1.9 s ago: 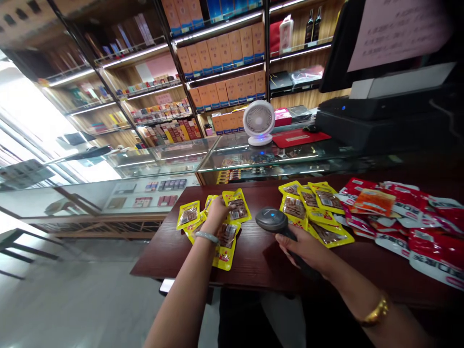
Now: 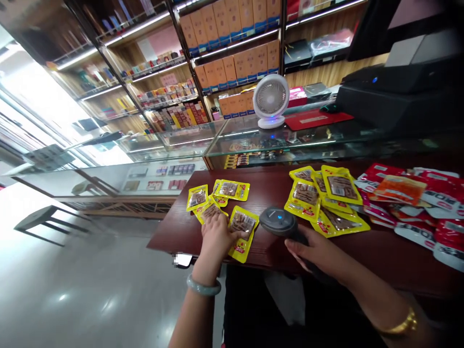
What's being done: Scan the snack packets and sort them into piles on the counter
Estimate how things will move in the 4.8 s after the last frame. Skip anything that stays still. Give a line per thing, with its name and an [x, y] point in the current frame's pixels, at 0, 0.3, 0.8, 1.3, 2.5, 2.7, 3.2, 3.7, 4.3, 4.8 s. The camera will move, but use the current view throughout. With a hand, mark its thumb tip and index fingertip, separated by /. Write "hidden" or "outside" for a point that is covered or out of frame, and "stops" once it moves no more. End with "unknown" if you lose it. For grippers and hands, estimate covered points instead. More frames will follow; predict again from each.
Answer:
black handheld barcode scanner: [285, 227] [293, 226] [334, 215] [336, 207] [302, 211] [309, 212] [319, 210] [342, 207] [302, 209] [309, 206]
yellow snack packet: [241, 232] [255, 223] [294, 191] [310, 180] [309, 182] [309, 182] [309, 182] hidden hidden hidden
yellow snack packet: [231, 189] [231, 189] [231, 189] [231, 189] [258, 206] [269, 208] [281, 192] [318, 177] [311, 179] [311, 179]
yellow snack packet: [220, 200] [220, 200] [220, 200] [220, 200] [220, 200] [220, 200] [220, 200] [220, 200] [230, 188] [270, 191]
left hand: [239, 230]/[228, 224] [253, 223]/[243, 218] [284, 191]/[278, 181] [293, 184]/[291, 179] [258, 204]/[240, 201] [263, 208]/[255, 203] [275, 191]/[264, 184] [307, 180]/[298, 169] [230, 194]/[220, 191] [262, 196]/[252, 191]
right hand: [282, 240]/[281, 236] [291, 239]/[292, 240] [330, 225]/[330, 231] [332, 216]/[337, 229] [299, 220]/[302, 227] [304, 222]/[309, 230] [317, 221]/[318, 228] [338, 217]/[340, 230] [299, 219]/[303, 228] [305, 219]/[309, 227]

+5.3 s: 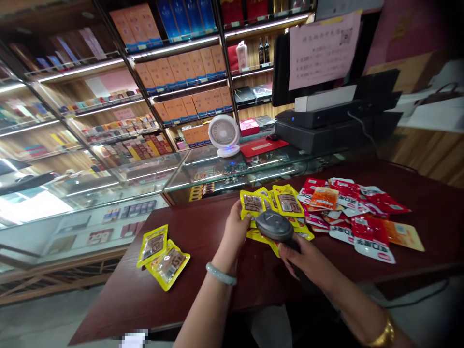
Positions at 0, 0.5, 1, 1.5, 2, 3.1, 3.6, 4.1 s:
black handheld barcode scanner: [280, 231] [277, 233] [229, 255] [232, 253] [244, 263] [231, 237] [184, 258] [212, 248]
yellow snack packet: [244, 214] [261, 204] [264, 207] stops
yellow snack packet: [169, 265] [169, 265] [164, 271] [200, 260] [210, 237] [241, 215] stops
yellow snack packet: [153, 246] [153, 246] [153, 246] [153, 246] [153, 246] [153, 246] [157, 246] [201, 226]
right hand: [276, 243]/[281, 250] [276, 245]/[281, 252] [225, 270]/[236, 275] [228, 269]/[237, 270] [241, 283]/[239, 274] [225, 246]/[236, 254] [174, 270]/[191, 271] [207, 260]/[217, 263]

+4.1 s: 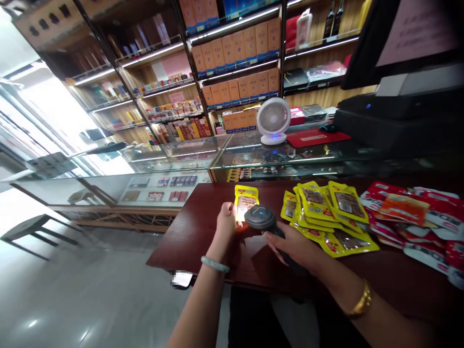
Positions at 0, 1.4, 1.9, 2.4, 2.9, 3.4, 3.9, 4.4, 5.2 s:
black handheld barcode scanner: [265, 223] [362, 228] [333, 218] [320, 232] [328, 233] [338, 237] [308, 238] [301, 237] [324, 236]
yellow snack packet: [290, 206] [290, 206] [290, 206] [290, 206] [290, 206] [292, 202] [277, 203] [265, 201] [244, 197]
yellow snack packet: [246, 203] [329, 194] [288, 200] [254, 206] [245, 209] stops
left hand: [238, 204]/[236, 209] [304, 199]/[298, 204] unknown
right hand: [262, 232]/[268, 239] [360, 235]/[358, 248] [331, 227]/[327, 234] [317, 241]/[318, 248] [326, 243]/[324, 250] [338, 248]/[333, 255] [307, 250]/[305, 255] [301, 250]/[296, 250] [325, 248]/[322, 255]

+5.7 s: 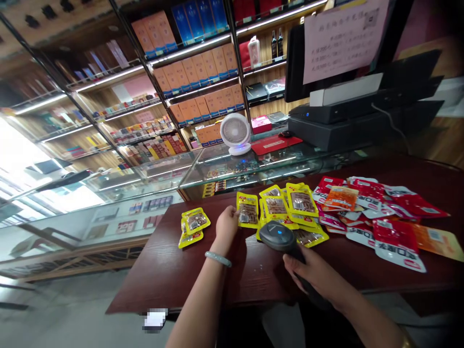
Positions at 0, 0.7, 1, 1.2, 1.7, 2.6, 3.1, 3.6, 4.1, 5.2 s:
black handheld barcode scanner: [283, 241] [256, 246] [261, 246] [272, 248] [301, 241] [284, 239] [282, 246] [302, 241] [311, 236] [293, 241]
yellow snack packet: hidden hidden hidden hidden hidden [271, 212] [271, 212] [271, 212] [268, 220] [202, 228]
yellow snack packet: [275, 206] [275, 206] [275, 206] [275, 206] [277, 208] [208, 232] [200, 229] [200, 232] [200, 232] hidden
yellow snack packet: [247, 210] [190, 223] [193, 220] [195, 213] stops
left hand: [238, 212]/[239, 216] [194, 219]/[194, 220] [186, 221]/[179, 219] [204, 215]/[199, 212] [273, 214]/[266, 219] [201, 234]/[196, 235] [218, 238]/[214, 227] [266, 221]/[254, 222] [266, 229]/[253, 223] [204, 234]/[185, 224]
right hand: [280, 253]/[285, 260] [253, 258]/[261, 263] [259, 262]/[264, 262] [269, 262]/[271, 261] [298, 251]/[302, 260] [280, 253]/[290, 262] [280, 261]/[285, 265] [299, 254]/[303, 262] [307, 247]/[309, 255] [291, 252]/[298, 264]

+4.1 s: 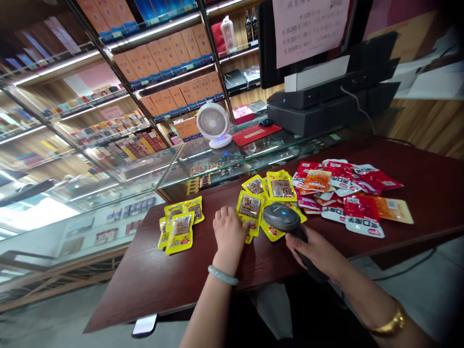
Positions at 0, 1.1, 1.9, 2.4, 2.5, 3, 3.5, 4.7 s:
black handheld barcode scanner: [287, 222] [272, 229] [274, 230] [259, 235] [255, 237] [271, 232] [302, 222] [283, 230]
yellow snack packet: [269, 228] [269, 228] [236, 224] [192, 234] [178, 237] [189, 234] stops
yellow snack packet: [249, 212] [183, 229] [176, 231] stops
yellow snack packet: [281, 188] [281, 188] [281, 188] [281, 188] [281, 188] [281, 188] [281, 188] [235, 206]
left hand: [248, 220]/[236, 216] [186, 234]/[164, 226] [237, 229]/[225, 224] [202, 233]/[187, 220] [190, 234]/[179, 223] [197, 221]/[185, 217] [273, 196]/[262, 200] [211, 211]/[213, 215]
right hand: [283, 234]/[287, 240] [269, 240]/[277, 250] [271, 242]/[277, 249] [256, 250]/[263, 255] [253, 252]/[262, 257] [269, 245]/[274, 249] [300, 233]/[302, 240] [281, 243]/[288, 250]

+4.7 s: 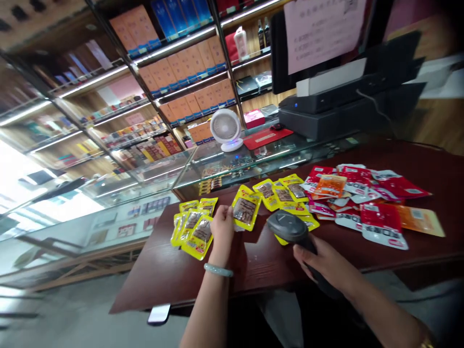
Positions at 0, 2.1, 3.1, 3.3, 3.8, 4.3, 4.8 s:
black handheld barcode scanner: [293, 232] [269, 231] [325, 220] [327, 220] [303, 219] [272, 224] [291, 223]
yellow snack packet: [245, 207] [209, 225] [221, 237] stops
yellow snack packet: [266, 193] [266, 193] [266, 193] [268, 190] [263, 212] [238, 216] [213, 219]
left hand: [222, 211]/[224, 215] [204, 229]/[203, 238] [287, 205]/[279, 214] [286, 208]/[278, 212] [256, 220]/[250, 224] unknown
right hand: [291, 244]/[297, 253] [267, 244]/[274, 250] [322, 229]/[324, 239] [325, 229]/[327, 239] [299, 228]/[301, 236] [271, 233]/[276, 240] [288, 231]/[289, 236]

